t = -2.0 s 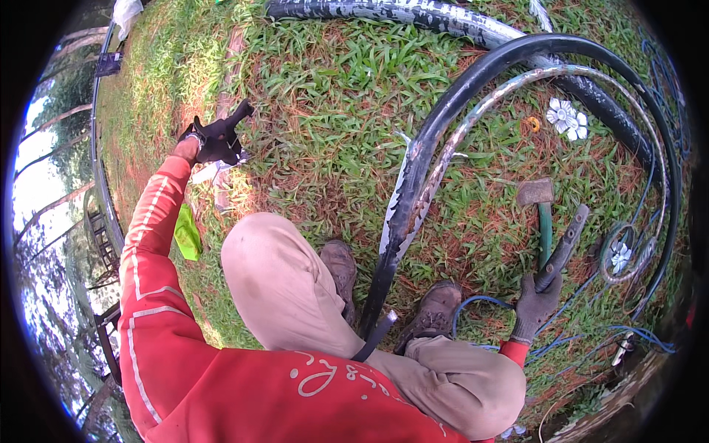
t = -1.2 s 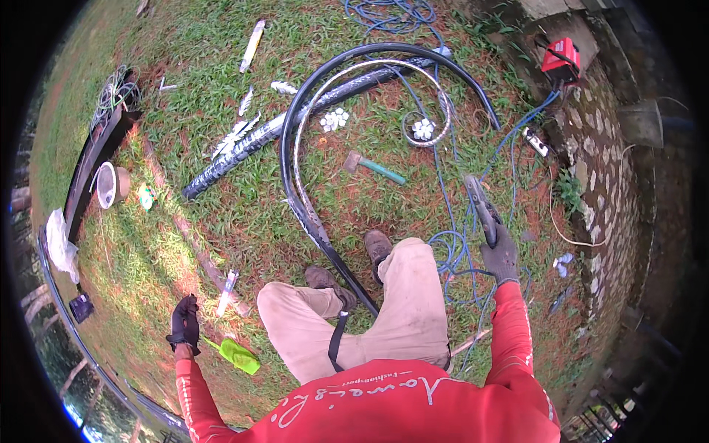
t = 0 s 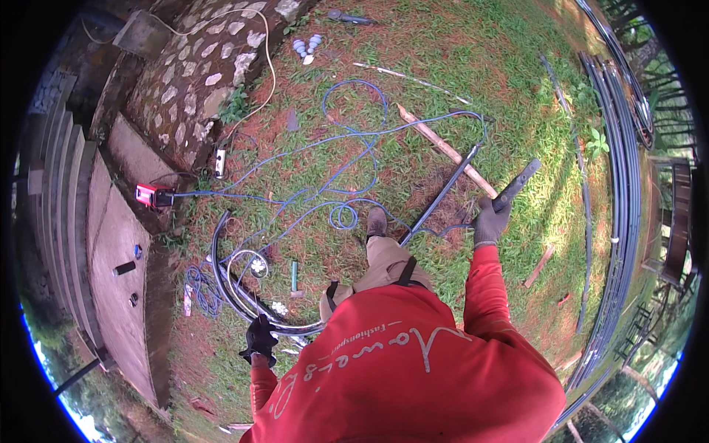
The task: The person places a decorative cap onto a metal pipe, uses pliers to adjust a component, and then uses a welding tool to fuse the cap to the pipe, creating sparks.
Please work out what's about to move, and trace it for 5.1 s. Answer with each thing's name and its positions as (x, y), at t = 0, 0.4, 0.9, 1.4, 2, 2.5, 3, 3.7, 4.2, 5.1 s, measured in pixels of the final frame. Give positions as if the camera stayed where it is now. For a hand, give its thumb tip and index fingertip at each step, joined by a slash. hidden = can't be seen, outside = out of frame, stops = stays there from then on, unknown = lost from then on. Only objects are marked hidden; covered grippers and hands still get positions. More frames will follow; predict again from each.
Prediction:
grey decorative finial cap: (315, 42) (315, 42) (315, 42) (315, 42) (315, 42) (315, 42) (315, 42) (315, 43) (422, 74) (414, 303)
black welding electrode holder on blue cable: (514, 187) (453, 181) (397, 179) (289, 137) (236, 147) (262, 170) (265, 132) (264, 137) (267, 115) (368, 99)
thin welding rod: hidden (260, 176) (278, 196) (254, 115) (261, 152) (266, 170) (254, 119) hidden hidden hidden
left hand: (264, 315)/(265, 315) (277, 198)/(270, 182) (286, 223)/(293, 211) (256, 136)/(262, 141) (215, 149)/(219, 152) (235, 166)/(240, 174) (245, 122)/(251, 125) (247, 123)/(249, 127) (251, 117)/(252, 126) (354, 86)/(347, 93)
right hand: (485, 197)/(494, 198) (431, 172)/(436, 171) (359, 171)/(366, 166) (346, 137)/(340, 145) (526, 161)/(529, 171) (424, 68)/(433, 67) (323, 43)/(329, 38) (320, 44)/(320, 45) (430, 78)/(435, 80) (424, 306)/(418, 316)

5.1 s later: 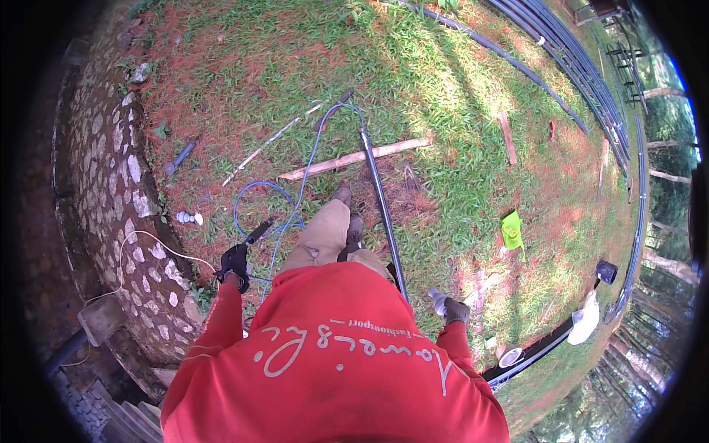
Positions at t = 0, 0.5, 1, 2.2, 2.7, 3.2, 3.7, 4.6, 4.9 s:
grey decorative finial cap: (440, 302) (496, 254) (491, 182) (394, 131) (406, 137) (392, 149) (398, 148) (367, 184) (388, 182)
black welding electrode holder on blue cable: (259, 231) (279, 212) (304, 209) (315, 216) hidden hidden hidden hidden hidden
thin welding rod: hidden hidden hidden hidden (336, 171) (334, 157) (331, 142) (367, 145) hidden
left hand: (242, 244)/(245, 253) (267, 219)/(269, 224) (298, 220)/(297, 225) (294, 223)/(290, 228) (338, 169)/(339, 170) (344, 153)/(328, 158) (332, 167)/(334, 143) (366, 151)/(366, 143) (368, 135)/(355, 115)
right hand: (447, 300)/(452, 304) (503, 255)/(506, 262) (499, 183)/(504, 185) (399, 134)/(403, 133) (414, 140)/(417, 139) (401, 146)/(401, 144) (408, 145)/(407, 141) (366, 170)/(366, 165) (388, 170)/(384, 175)

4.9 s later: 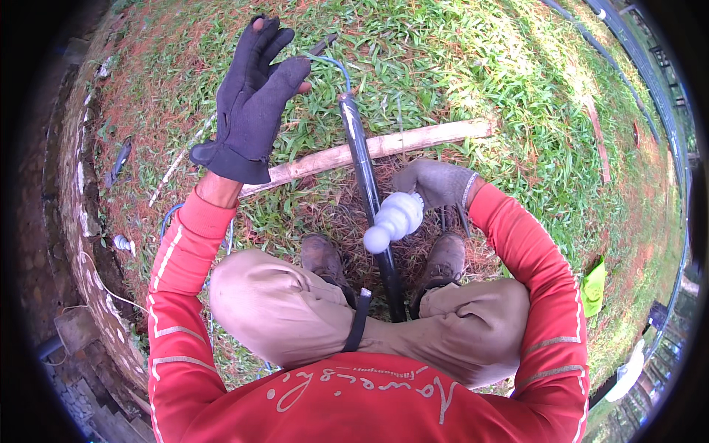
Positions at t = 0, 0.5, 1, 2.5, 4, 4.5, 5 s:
grey decorative finial cap: (395, 218) (420, 161) (385, 111) (402, 55) (396, 50) (422, 55) (413, 55)
rusty pincer pliers with orange bands: (454, 217) (454, 217) (454, 217) (449, 110) (403, 85) (436, 41) (409, 83)
left hand: (299, 65)/(266, 22) (398, 102)/(378, 83) (358, 88)/(385, 93) (352, 40)/(396, 32) (357, 32)/(391, 23) (378, 34)/(409, 35) (379, 26)/(408, 29)
right hand: (396, 188)/(387, 200) (437, 139)/(435, 137) (437, 124)/(443, 121) (463, 163)/(464, 128) (473, 160)/(482, 96) (498, 146)/(507, 81) (484, 151)/(479, 88)

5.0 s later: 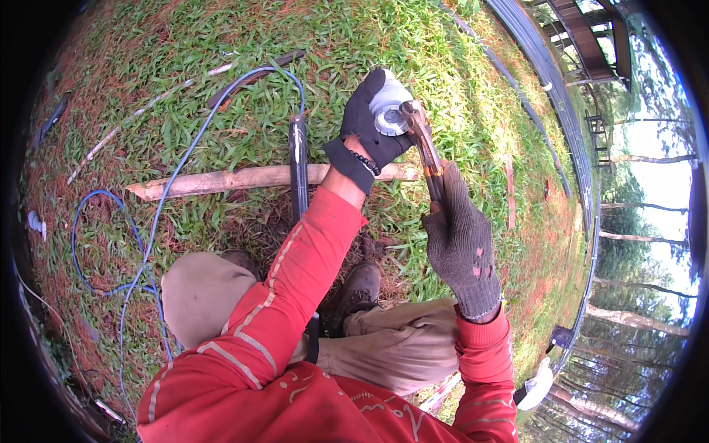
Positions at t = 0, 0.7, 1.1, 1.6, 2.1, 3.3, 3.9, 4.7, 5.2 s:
grey decorative finial cap: (391, 106) (392, 119) (395, 121) (396, 119) (391, 121) (395, 119) (394, 123) stops
rusty pincer pliers with orange bands: (428, 155) (419, 157) (426, 155) (478, 134) (417, 155) (460, 134) (429, 149) (465, 136) (421, 154)
left hand: (376, 72)/(395, 81) (383, 82)/(396, 93) (381, 87)/(398, 96) (379, 90)/(394, 91) (380, 91)/(391, 95) (385, 88)/(391, 90) (387, 91)/(395, 95) (380, 90)/(392, 99) (376, 91)/(390, 98)
right hand: (440, 206)/(452, 159) (428, 205)/(441, 163) (433, 207)/(444, 166) (457, 198)/(484, 158) (434, 206)/(439, 157) (460, 196)/(478, 153) (443, 204)/(451, 159) (455, 196)/(476, 157) (433, 201)/(441, 160)

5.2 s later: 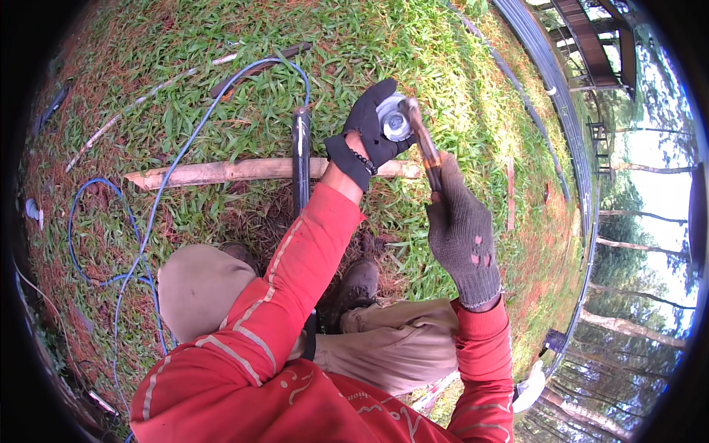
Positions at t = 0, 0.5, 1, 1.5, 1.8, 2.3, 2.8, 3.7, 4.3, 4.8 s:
rusty pincer pliers with orange bands: (428, 151) (443, 146) (440, 148) (425, 155) (433, 145) (444, 145) (440, 139) (432, 159) (426, 148) (451, 139)
left hand: (383, 86)/(396, 93) (391, 90)/(402, 95) (384, 81)/(408, 92) (375, 82)/(391, 89) (383, 86)/(396, 96) (384, 90)/(395, 98) (394, 96)/(404, 96) (387, 94)/(397, 98) (392, 92)/(402, 99) (386, 91)/(404, 105)
right hand: (438, 198)/(448, 157) (454, 202)/(469, 156) (449, 197)/(461, 158) (436, 206)/(445, 163) (446, 195)/(457, 155) (453, 200)/(468, 163) (451, 200)/(462, 155) (446, 207)/(449, 168) (444, 202)/(447, 159) (453, 199)/(466, 157)

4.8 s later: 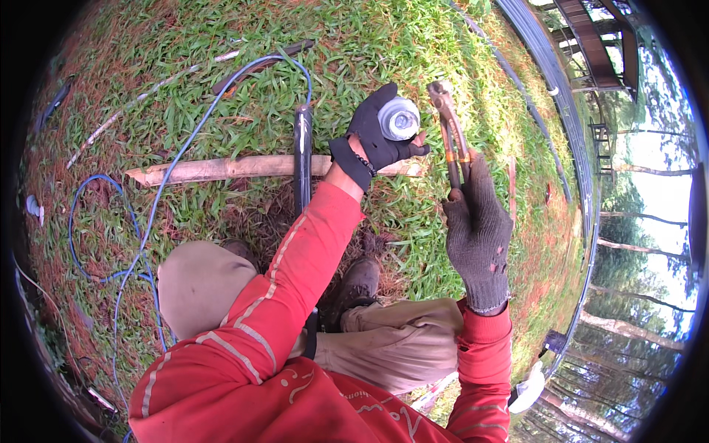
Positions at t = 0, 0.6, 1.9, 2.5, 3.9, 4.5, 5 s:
rusty pincer pliers with orange bands: (453, 137) (434, 151) (476, 137) (430, 156) (458, 130) (447, 147) (437, 148)
right hand: (455, 198)/(468, 156) (456, 194)/(468, 160) (477, 198)/(493, 160) (445, 206)/(451, 169) (462, 192)/(470, 154) stops

